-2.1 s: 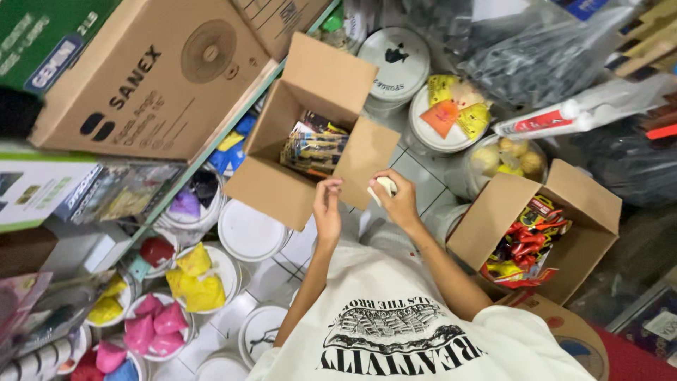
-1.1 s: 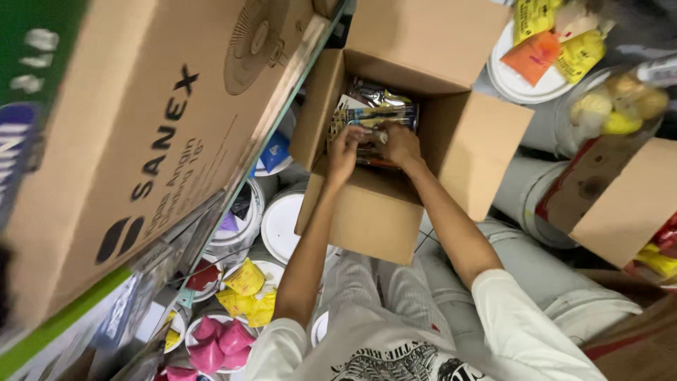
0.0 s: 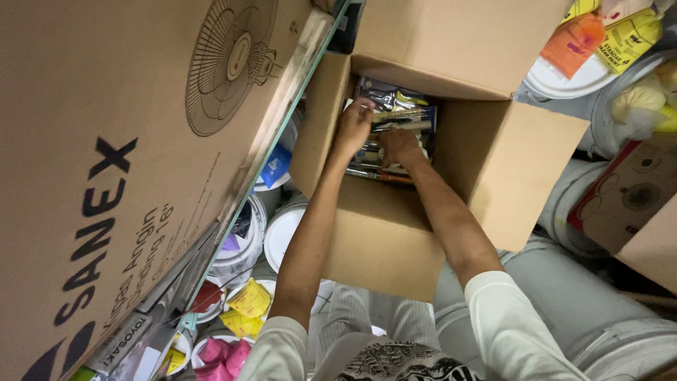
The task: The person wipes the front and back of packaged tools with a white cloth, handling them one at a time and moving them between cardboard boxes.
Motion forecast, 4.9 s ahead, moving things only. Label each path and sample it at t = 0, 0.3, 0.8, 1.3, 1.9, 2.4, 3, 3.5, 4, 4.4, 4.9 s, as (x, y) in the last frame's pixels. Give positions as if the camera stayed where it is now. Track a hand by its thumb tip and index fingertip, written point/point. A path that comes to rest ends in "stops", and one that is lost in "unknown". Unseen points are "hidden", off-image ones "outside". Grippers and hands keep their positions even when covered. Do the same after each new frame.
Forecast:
white cloth: (397, 155) (400, 158) (423, 144) (504, 255) (615, 332) outside outside outside outside outside outside
packaged Rambo soldering iron: hidden hidden (416, 143) (500, 209) (630, 271) (639, 291) outside outside outside outside (622, 258)
packaged Rambo soldering iron: hidden hidden (393, 159) (456, 207) (584, 267) (603, 294) (650, 289) (640, 299) outside outside (561, 231)
left hand: (370, 110)/(373, 106) (372, 109)/(375, 102) (349, 138)/(342, 120) (483, 240)/(449, 182) (595, 282)/(577, 224) (638, 308)/(617, 257) outside (650, 372)/outside outside outside (619, 274)/(634, 255)
right hand: (386, 170)/(389, 150) (387, 166)/(394, 143) (406, 164)/(411, 135) (477, 239)/(473, 203) (621, 300)/(592, 271) outside/(655, 340) outside outside outside outside outside

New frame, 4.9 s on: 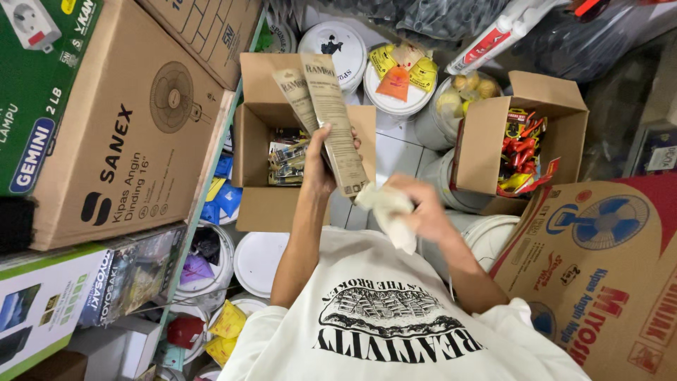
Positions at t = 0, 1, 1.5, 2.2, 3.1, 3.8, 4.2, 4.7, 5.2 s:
white cloth: (389, 214) (394, 177) (403, 201) (395, 110) (379, 188) (364, 178) (348, 157) (384, 203) (426, 144)
packaged Rambo soldering iron: (335, 125) (362, 114) (363, 138) (369, 162) (333, 142) (346, 146) (334, 120) (330, 143) (347, 157)
packaged Rambo soldering iron: (307, 119) (333, 131) (327, 131) (346, 136) (311, 130) hidden hidden hidden hidden
left hand: (326, 125)/(350, 128) (355, 134)/(345, 116) (349, 155)/(367, 132) (368, 169)/(381, 155) (335, 141)/(339, 129) (342, 132)/(357, 136) (322, 129)/(348, 125) (300, 124)/(335, 126) (314, 140)/(367, 146)
right hand: (388, 214)/(378, 195) (379, 166)/(382, 154) (393, 178)/(385, 169) (391, 118)/(397, 104) (376, 195)/(375, 179) (370, 188)/(364, 168) (351, 181)/(344, 152) (387, 222)/(375, 205) (433, 153)/(429, 137)

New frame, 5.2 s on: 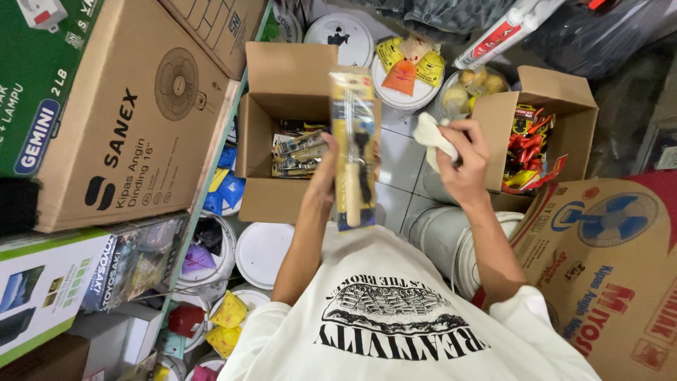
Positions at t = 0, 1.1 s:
white cloth: (434, 140) (420, 119)
packaged Rambo soldering iron: (354, 150) (389, 174)
left hand: (322, 133)/(374, 141) (372, 169)/(403, 164)
right hand: (440, 149)/(437, 132) (432, 139)/(427, 113)

